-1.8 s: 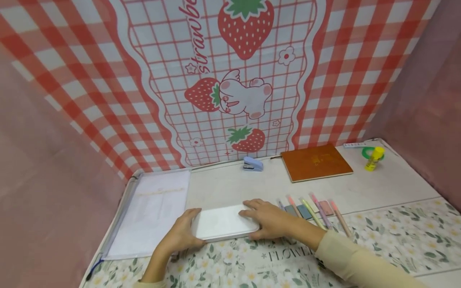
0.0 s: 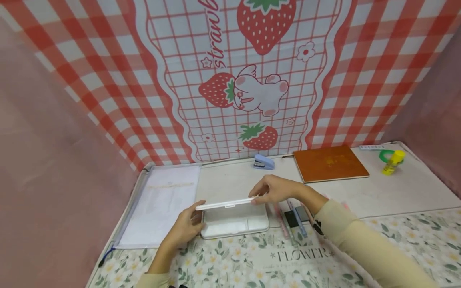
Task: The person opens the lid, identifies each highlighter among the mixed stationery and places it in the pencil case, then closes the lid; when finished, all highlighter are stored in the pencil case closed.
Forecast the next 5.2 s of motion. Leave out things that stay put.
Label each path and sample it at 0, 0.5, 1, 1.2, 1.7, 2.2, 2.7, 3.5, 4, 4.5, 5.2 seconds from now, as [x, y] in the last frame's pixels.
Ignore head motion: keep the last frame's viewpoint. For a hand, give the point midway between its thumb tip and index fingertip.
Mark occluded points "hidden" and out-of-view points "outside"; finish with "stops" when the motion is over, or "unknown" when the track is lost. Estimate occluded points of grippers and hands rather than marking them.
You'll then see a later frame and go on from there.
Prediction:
white hinged pencil case: [233, 218] [233, 209] stops
pink highlighter: [281, 221] [281, 221] [281, 221] [281, 221] [281, 224] [277, 201] [264, 187] [221, 208] stops
right hand: [250, 200] [247, 175] [254, 175] [263, 177] [275, 207] [274, 195] [252, 181] [211, 207] [214, 210] [226, 199] [281, 196]

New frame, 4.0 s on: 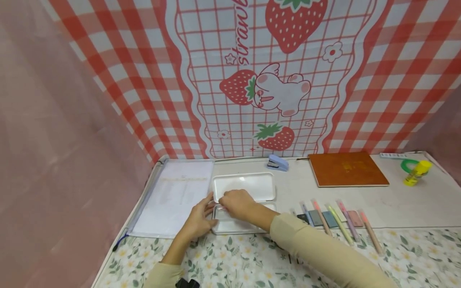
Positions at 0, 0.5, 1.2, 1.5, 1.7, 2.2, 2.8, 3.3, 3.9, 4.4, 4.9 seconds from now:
green highlighter: [302, 229] [302, 229] [302, 229] [302, 229] [300, 227] [298, 208] [264, 199] [235, 202] [233, 210] stops
right hand: [227, 207] [240, 197] [296, 198] [295, 217] [293, 220] [291, 203] [257, 197] [224, 200] [224, 212] [226, 209] [279, 192]

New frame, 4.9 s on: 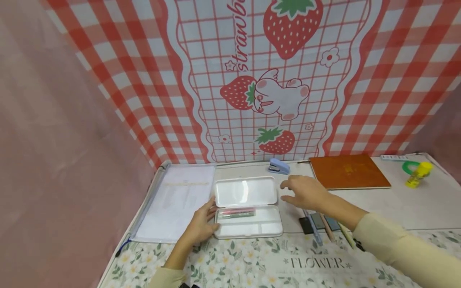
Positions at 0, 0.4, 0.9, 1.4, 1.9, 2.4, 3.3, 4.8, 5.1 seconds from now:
blue highlighter: [313, 226] [313, 226] [314, 226] [320, 209] [301, 196] [236, 205] [235, 216] stops
right hand: [280, 195] [306, 205] [308, 213] [307, 197] [289, 192] [233, 205] [230, 216] [305, 184] [317, 190]

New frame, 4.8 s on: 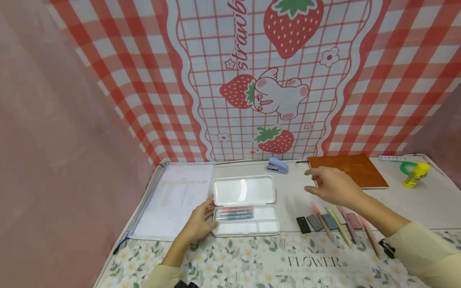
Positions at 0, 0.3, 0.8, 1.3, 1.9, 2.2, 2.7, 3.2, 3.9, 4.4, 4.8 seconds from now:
orange highlighter: [323, 222] [323, 222] [322, 221] [325, 207] [291, 191] [257, 199] [235, 209] stops
right hand: [303, 183] [315, 190] [315, 212] [313, 199] [282, 189] [249, 196] [223, 208] [224, 210] [273, 195] [323, 202] [326, 211]

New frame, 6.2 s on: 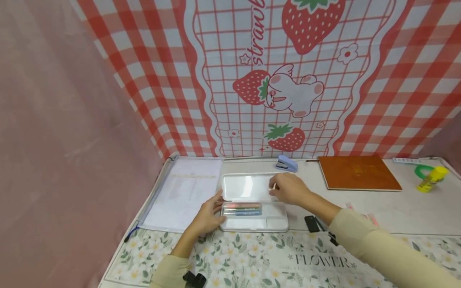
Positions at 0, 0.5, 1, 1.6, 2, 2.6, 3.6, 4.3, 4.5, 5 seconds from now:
yellow highlighter: [285, 191] [242, 201] [241, 210] stops
purple highlighter: [361, 219] [361, 219] [361, 219] [361, 219] [361, 219] [361, 219] [368, 203] [291, 183] [274, 189] [263, 201]
right hand: [269, 191] [228, 200] [224, 209] [231, 202] [287, 186] [347, 200] [345, 186] [272, 181] [256, 188] [250, 200]

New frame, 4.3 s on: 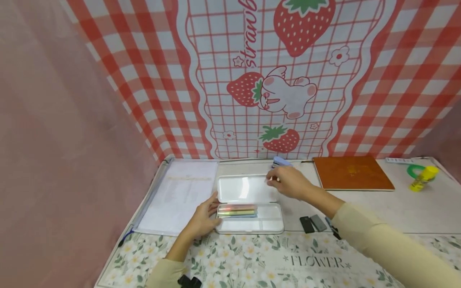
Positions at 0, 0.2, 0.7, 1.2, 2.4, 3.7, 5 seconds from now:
purple highlighter: [284, 184] [267, 191] [258, 203] [255, 205] stops
coral highlighter: hidden hidden hidden hidden [375, 237] [367, 211] [243, 208]
right hand: [267, 182] [251, 190] [245, 201] [246, 204] [366, 219] [356, 206] [250, 209]

